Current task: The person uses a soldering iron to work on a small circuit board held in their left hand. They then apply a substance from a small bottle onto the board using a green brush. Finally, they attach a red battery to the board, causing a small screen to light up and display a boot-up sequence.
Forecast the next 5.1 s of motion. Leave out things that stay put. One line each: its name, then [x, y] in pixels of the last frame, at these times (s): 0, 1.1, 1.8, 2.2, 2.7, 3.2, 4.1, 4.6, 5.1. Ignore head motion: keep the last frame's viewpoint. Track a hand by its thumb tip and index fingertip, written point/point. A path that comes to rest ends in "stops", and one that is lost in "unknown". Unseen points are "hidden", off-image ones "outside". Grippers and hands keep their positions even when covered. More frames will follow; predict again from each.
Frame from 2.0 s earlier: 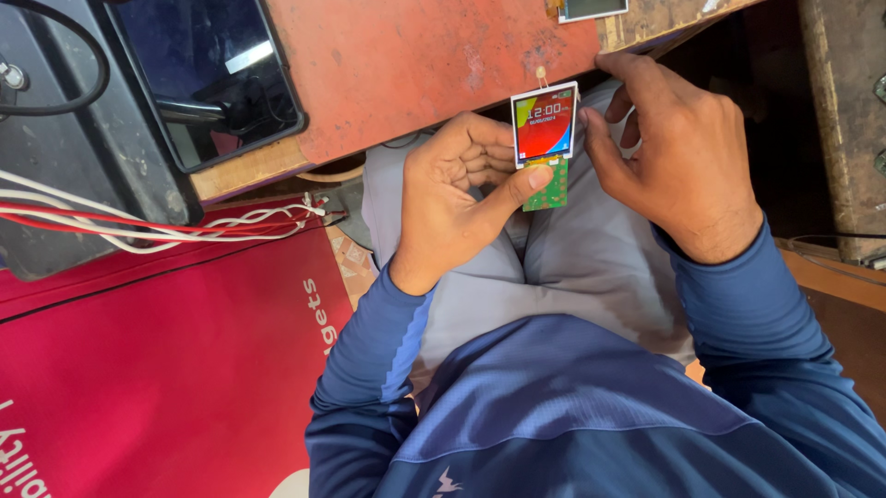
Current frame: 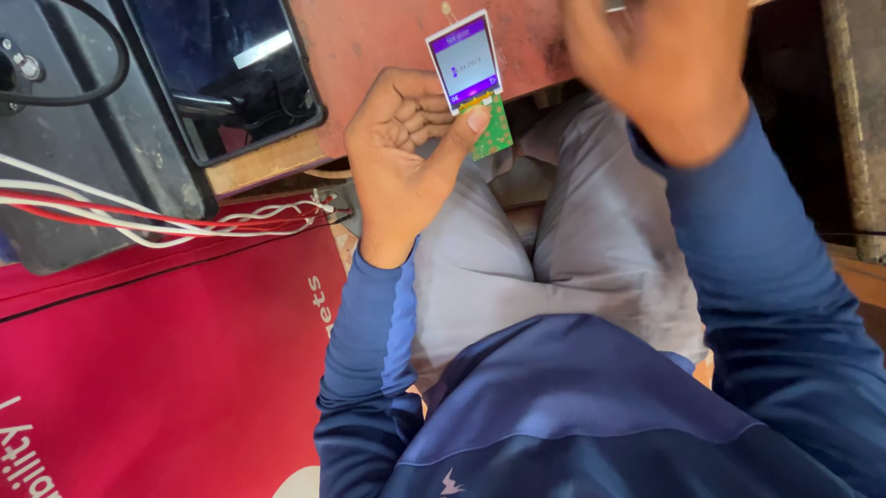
right hand: [612, 8]/outside [554, 120]/[553, 101] stops

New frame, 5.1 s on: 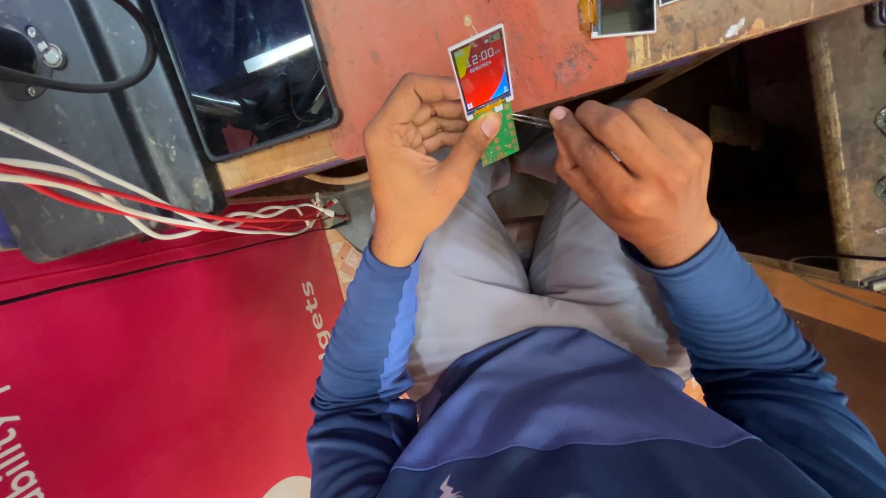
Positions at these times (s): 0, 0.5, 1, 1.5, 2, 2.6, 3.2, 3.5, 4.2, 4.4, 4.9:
metal tweezers: [562, 129] [561, 129] [561, 129] [561, 131] [556, 128] [592, 130] [564, 130] stops
right hand: [562, 132]/[559, 113] [599, 113]/[588, 86] [558, 128]/[558, 115] [560, 130]/[558, 114] [558, 135]/[548, 108] [590, 130]/[589, 112] [570, 133]/[560, 109] stops

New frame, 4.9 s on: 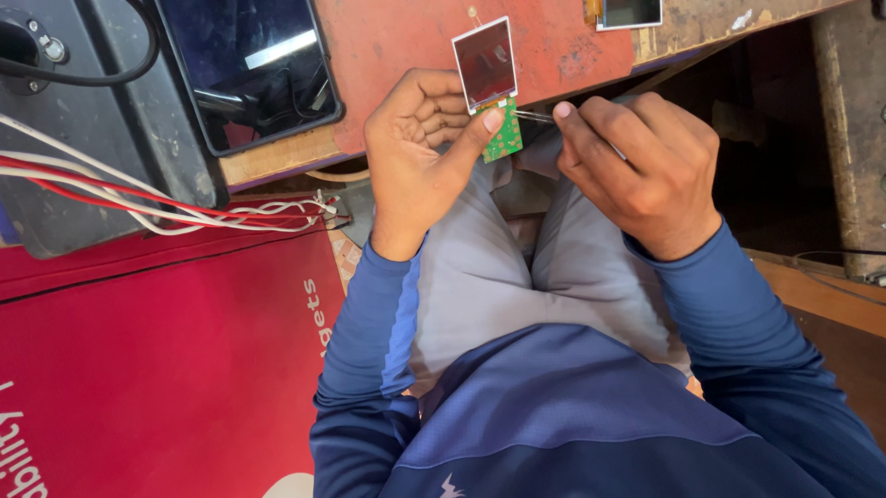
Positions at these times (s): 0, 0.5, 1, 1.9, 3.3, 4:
green circuit board with small screen: [489, 87] [491, 88] [490, 87] [503, 105] [509, 94] [399, 53]
metal tweezers: [566, 125] [568, 122] [568, 122] [604, 109] [604, 76] [614, 161]
left hand: [495, 114]/[473, 87] [498, 114]/[475, 89] [497, 113]/[476, 89] [506, 130]/[486, 105] [506, 122]/[507, 106] [415, 85]/[405, 69]
right hand: [568, 128]/[561, 102] [572, 126]/[564, 104] [568, 125]/[560, 102] [564, 118]/[582, 72] [592, 105]/[592, 74] [621, 192]/[606, 179]

